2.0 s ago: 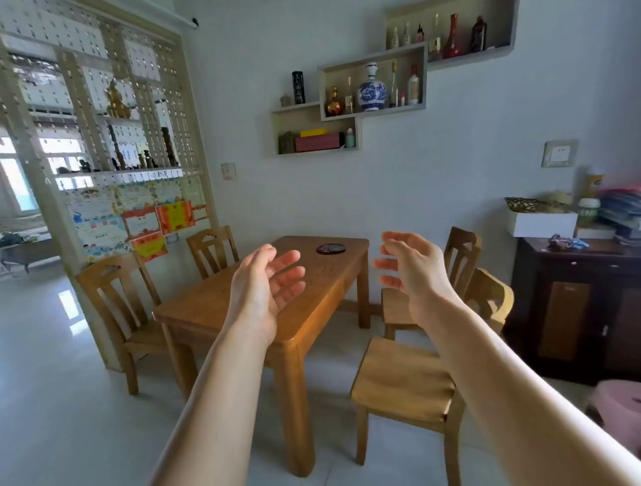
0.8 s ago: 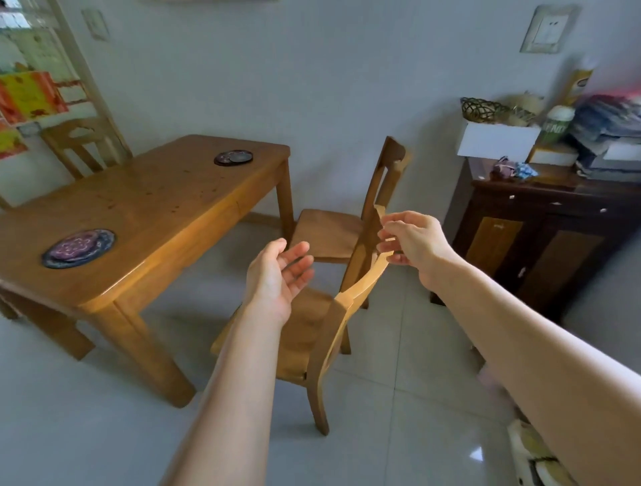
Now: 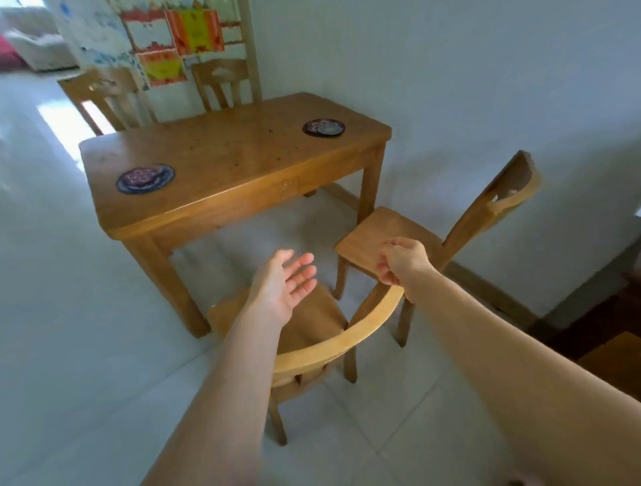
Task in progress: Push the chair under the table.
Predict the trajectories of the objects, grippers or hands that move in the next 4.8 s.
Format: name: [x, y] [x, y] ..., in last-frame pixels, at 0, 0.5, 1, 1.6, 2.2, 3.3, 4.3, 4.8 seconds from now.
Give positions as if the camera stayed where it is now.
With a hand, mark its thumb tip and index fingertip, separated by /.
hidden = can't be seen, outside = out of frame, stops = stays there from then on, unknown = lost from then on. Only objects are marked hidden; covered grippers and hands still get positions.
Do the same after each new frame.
wooden dining chair: [316, 346] [316, 346] [300, 338] [292, 325] [263, 282] [234, 246] [226, 232] [226, 232]
left hand: [292, 254]/[299, 255] [306, 308]/[325, 317] [298, 326]/[287, 353] [288, 308]/[276, 321] [235, 243]/[226, 257] [195, 193]/[190, 202] [308, 194]/[313, 199] [457, 179]/[455, 187]
right hand: [385, 249]/[377, 246] [388, 285]/[399, 315] [383, 286]/[391, 299] [351, 274]/[358, 276] [293, 220]/[302, 224] [243, 174]/[255, 182] [365, 185]/[360, 192] [487, 160]/[479, 163]

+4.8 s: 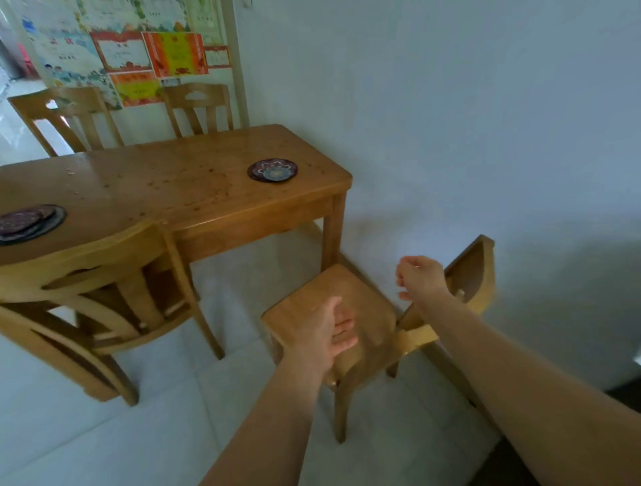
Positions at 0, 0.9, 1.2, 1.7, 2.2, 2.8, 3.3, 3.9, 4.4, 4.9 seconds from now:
wooden dining chair: [381, 331] [354, 332] [352, 332] [337, 317] [306, 264] [293, 247] [288, 235] [282, 217] [282, 206] [277, 203]
left hand: [345, 298]/[349, 306] [331, 318]/[335, 342] [348, 303]/[332, 334] [327, 298]/[320, 305] [282, 229]/[277, 237] [273, 217]/[263, 228] [259, 205]/[250, 216] [252, 195]/[240, 206] [249, 185]/[243, 197] [192, 149]/[195, 154]
right hand: [404, 267]/[398, 266] [431, 307]/[420, 335] [433, 284]/[430, 304] [392, 278]/[397, 281] [342, 218]/[349, 222] [324, 206]/[331, 210] [308, 195]/[315, 200] [299, 179]/[307, 190] [303, 175]/[306, 185] [250, 124]/[243, 127]

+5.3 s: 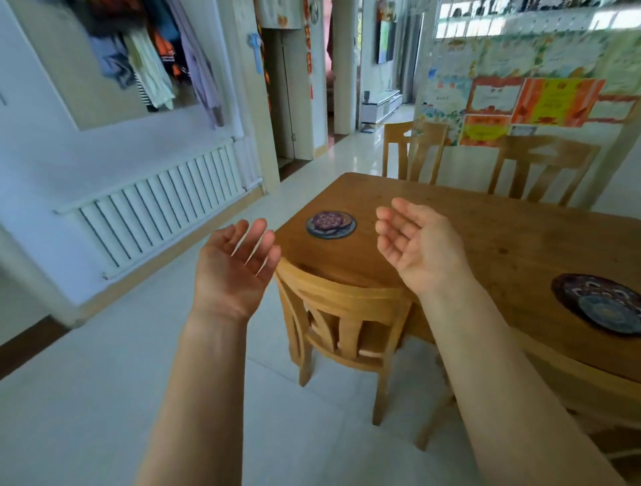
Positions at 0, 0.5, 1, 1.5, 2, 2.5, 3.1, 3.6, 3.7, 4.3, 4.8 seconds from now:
left hand: [234, 228]/[249, 221] [62, 177]/[73, 170] [100, 131]/[106, 126] [138, 115]/[141, 110] [200, 97]/[205, 96] [272, 84]/[278, 84] [341, 87]/[346, 90] [382, 93]/[385, 97] [389, 96]/[392, 99] [419, 115]/[420, 123] [412, 125]/[410, 133]
right hand: [399, 204]/[388, 201] [202, 154]/[201, 153] [191, 122]/[186, 121] [209, 103]/[204, 102] [250, 99]/[244, 97] [304, 87]/[300, 85] [359, 91]/[357, 90] [390, 97]/[389, 96] [396, 99]/[395, 99] [414, 116]/[413, 118] [403, 122]/[409, 124]

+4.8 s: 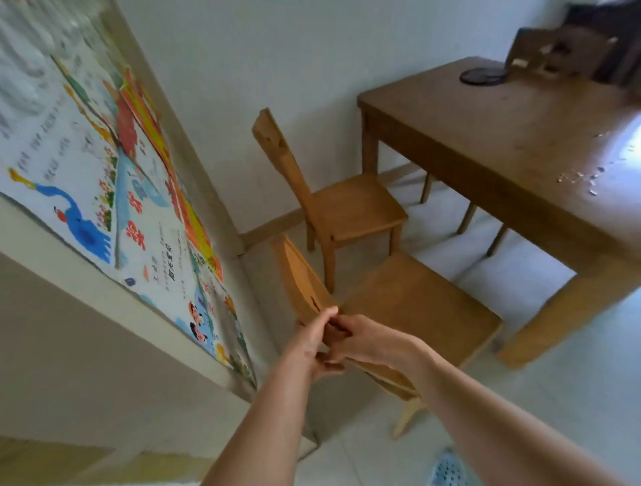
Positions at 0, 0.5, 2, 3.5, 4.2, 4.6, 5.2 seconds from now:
wooden dining chair: [376, 316] [385, 312] [481, 248] [495, 217] stops
wooden dining chair: [330, 205] [330, 205] [330, 205] [330, 205] [330, 205] [330, 205] [310, 186]
left hand: [343, 305]/[340, 325] [360, 310]/[349, 308] [502, 189]/[485, 198] [443, 133]/[444, 140] [298, 105]/[302, 110] [271, 106]/[265, 104] [275, 128]/[268, 142]
right hand: [333, 359]/[322, 341] [396, 354]/[386, 351] [523, 211]/[520, 206] [481, 124]/[474, 121] [310, 107]/[305, 104] [283, 114]/[280, 113] [269, 155]/[267, 138]

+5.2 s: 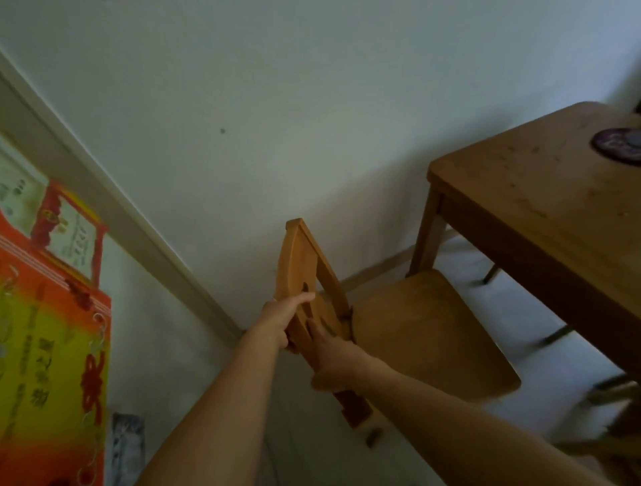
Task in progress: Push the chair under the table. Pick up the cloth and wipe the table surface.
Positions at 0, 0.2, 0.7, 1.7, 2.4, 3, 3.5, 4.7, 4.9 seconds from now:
wooden dining chair: [361, 331] [361, 327] [408, 308] [433, 303] [488, 286] [502, 275] [509, 274] [613, 281] [613, 281]
left hand: [321, 296]/[302, 306] [316, 313]/[316, 313] [391, 305]/[380, 298] [426, 291]/[402, 291] [504, 247]/[468, 248] [516, 239]/[472, 231] [518, 228]/[465, 233] outside unknown
right hand: [314, 384]/[305, 318] [322, 378]/[312, 313] [402, 358]/[394, 327] [434, 332]/[425, 309] [519, 281]/[512, 264] [539, 272]/[533, 263] [543, 269]/[545, 252] unknown

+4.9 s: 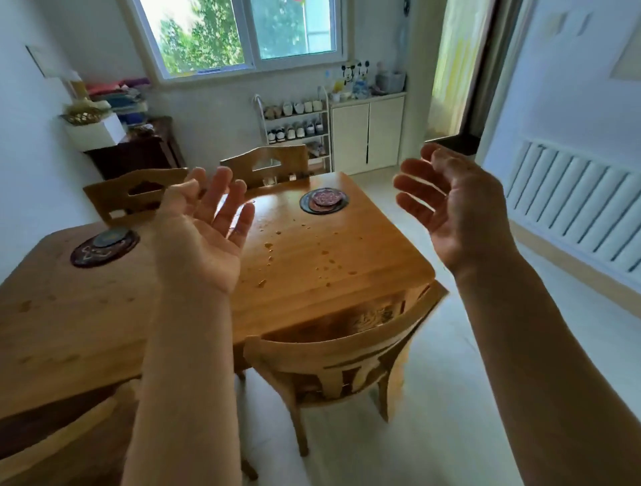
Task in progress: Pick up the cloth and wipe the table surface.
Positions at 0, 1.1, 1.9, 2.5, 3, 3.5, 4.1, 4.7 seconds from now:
left hand: [202, 185]/[212, 171] [449, 73]/[453, 69] [420, 49]/[419, 48] [352, 50]/[352, 49] [303, 53]/[302, 52] [256, 61]/[254, 58] [194, 73]/[193, 72] [153, 96]/[153, 98]
right hand: [439, 155]/[421, 151] [573, 53]/[564, 51] [473, 36]/[466, 36] [386, 40]/[380, 44] [326, 46]/[323, 49] [270, 52]/[268, 52] [206, 64]/[203, 64] [158, 92]/[157, 93]

